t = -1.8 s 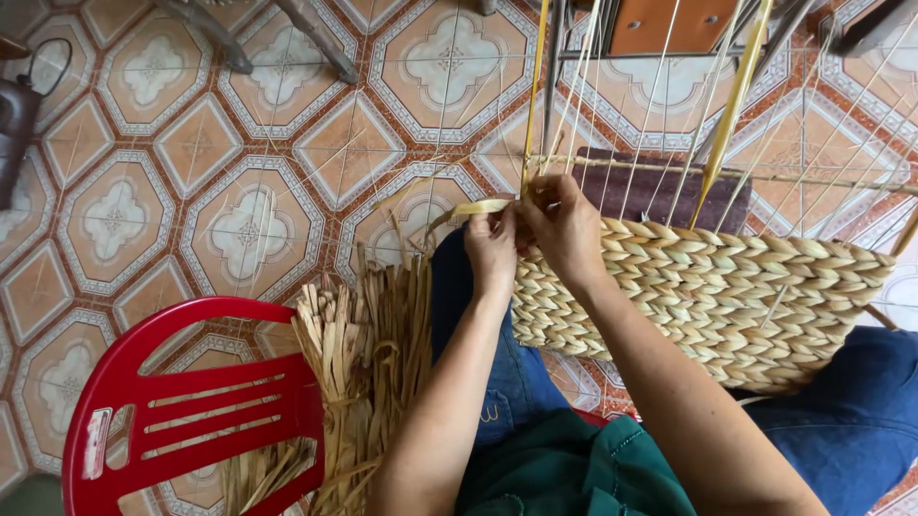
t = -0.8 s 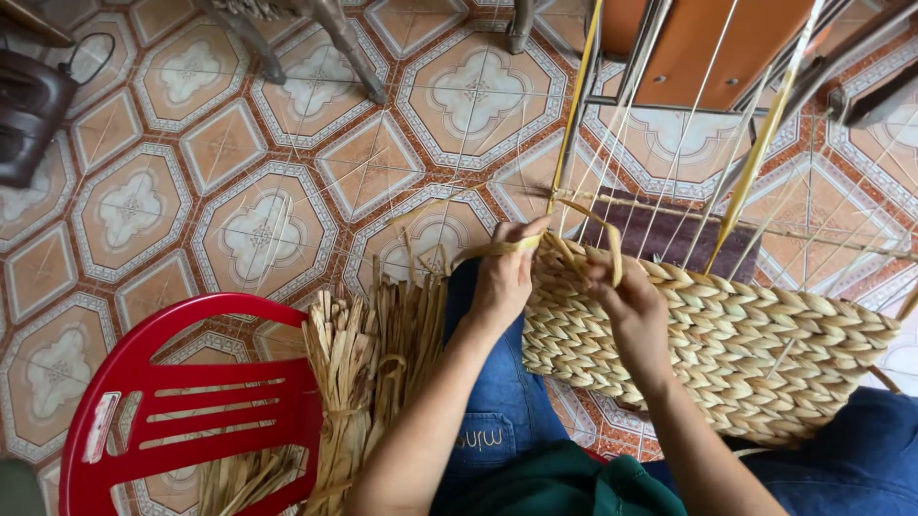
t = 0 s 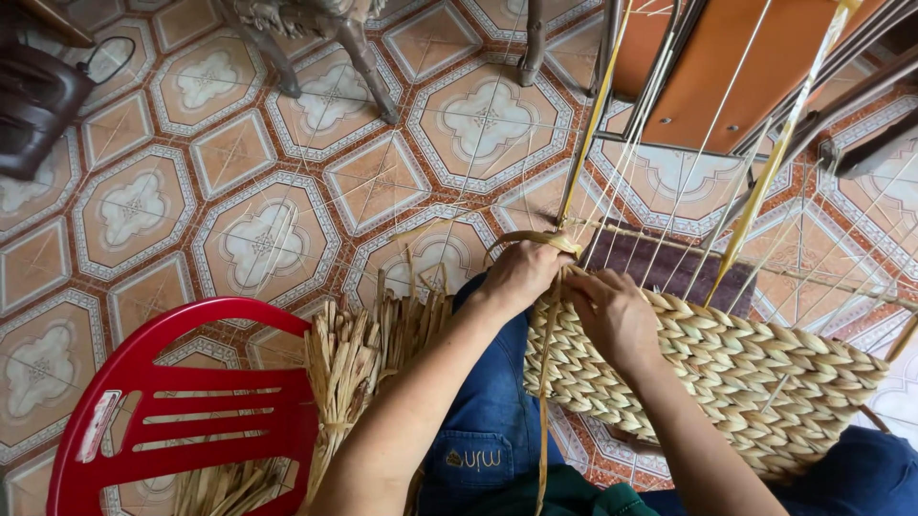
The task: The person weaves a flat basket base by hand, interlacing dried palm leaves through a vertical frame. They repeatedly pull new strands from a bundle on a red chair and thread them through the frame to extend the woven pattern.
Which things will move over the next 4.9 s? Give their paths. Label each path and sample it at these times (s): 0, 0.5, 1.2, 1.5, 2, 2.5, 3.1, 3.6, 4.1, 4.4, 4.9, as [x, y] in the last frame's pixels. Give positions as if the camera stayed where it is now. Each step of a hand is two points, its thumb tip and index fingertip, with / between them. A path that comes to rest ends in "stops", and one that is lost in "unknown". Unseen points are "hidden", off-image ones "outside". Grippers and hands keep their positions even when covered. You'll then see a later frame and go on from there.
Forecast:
long dried palm strand: [544, 394] [544, 394] [544, 394] [544, 394] [544, 394] [544, 394] [544, 394] [559, 406] [657, 258] [669, 263] [692, 288]
long dried palm strand: [528, 238] [678, 209] [693, 252] [706, 277] [789, 359] [824, 346] [846, 359] [767, 356] stops
left hand: [567, 258]/[563, 249] [561, 245]/[568, 236] [559, 248]/[563, 245] [570, 250]/[575, 253] [568, 237]/[576, 236] [713, 407]/[787, 416] [703, 436]/[728, 428] [576, 256]/[575, 232] [584, 272]/[579, 270] [572, 263]/[571, 257] [590, 267]/[593, 264]
right hand: [574, 286]/[580, 276] [637, 243]/[635, 246] [586, 248]/[586, 243] [601, 272]/[591, 265] [624, 283]/[639, 280] [631, 285]/[630, 272] [644, 286]/[646, 276] [546, 326]/[556, 328] [653, 266]/[654, 259] [602, 267]/[602, 265] [626, 284]/[617, 265]

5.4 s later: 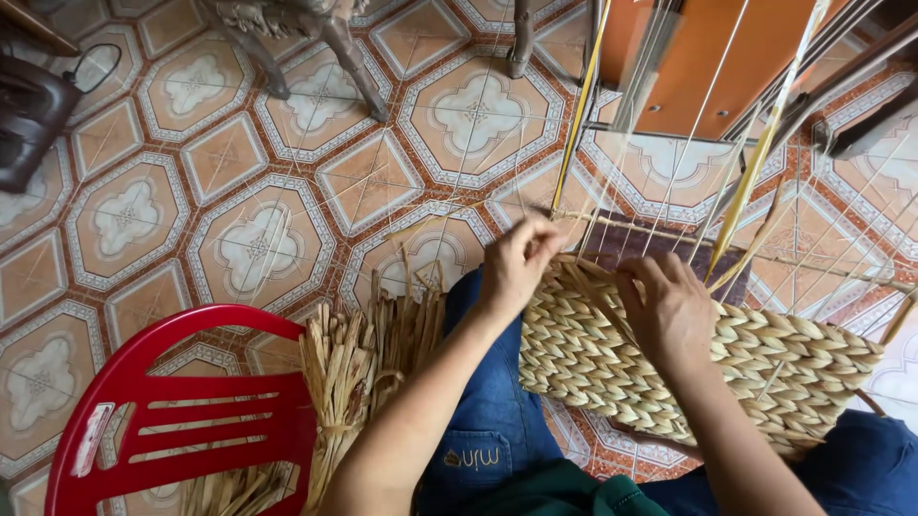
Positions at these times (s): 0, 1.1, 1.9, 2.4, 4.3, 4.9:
long dried palm strand: [602, 305] [682, 254] hidden hidden hidden hidden
wide pale palm strand: hidden hidden hidden hidden [406, 315] [471, 227]
left hand: [575, 244]/[569, 238] [593, 263]/[595, 262] [596, 260]/[594, 239] [615, 276]/[608, 273] [417, 301]/[420, 306] [510, 229]/[512, 215]
right hand: [613, 280]/[626, 279] [642, 272]/[629, 267] [651, 317]/[670, 292] [660, 269]/[663, 260] unknown

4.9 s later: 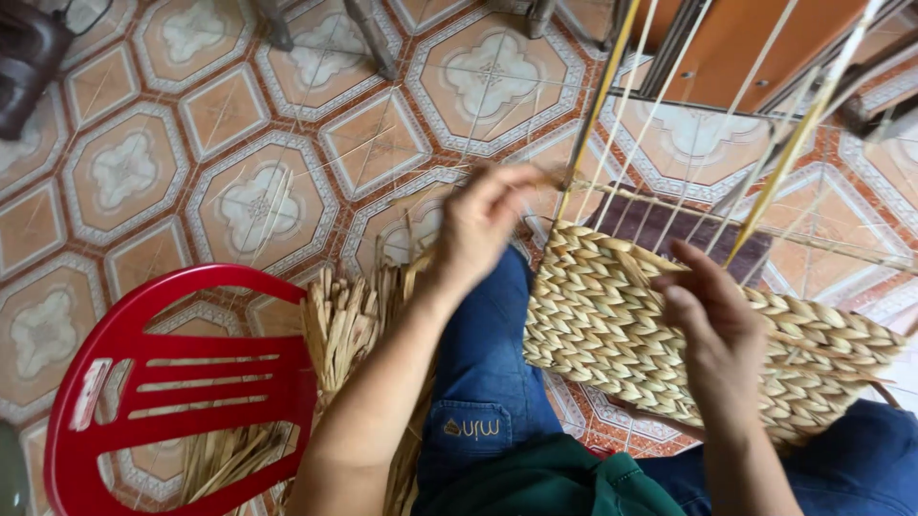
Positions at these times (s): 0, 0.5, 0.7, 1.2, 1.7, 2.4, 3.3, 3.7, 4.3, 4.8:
wide pale palm strand: [488, 186] [635, 264] [695, 296] [847, 376] [836, 352] [835, 355] [860, 439] [808, 422] [819, 270] [856, 348]
left hand: [526, 193]/[530, 177] [618, 251]/[615, 242] [630, 251]/[626, 241] [625, 259]/[622, 254] [635, 244]/[633, 233] [645, 247]/[636, 246] [662, 246]/[661, 245] [650, 240]/[657, 219] [657, 253]/[655, 247] [664, 255]/[668, 257]

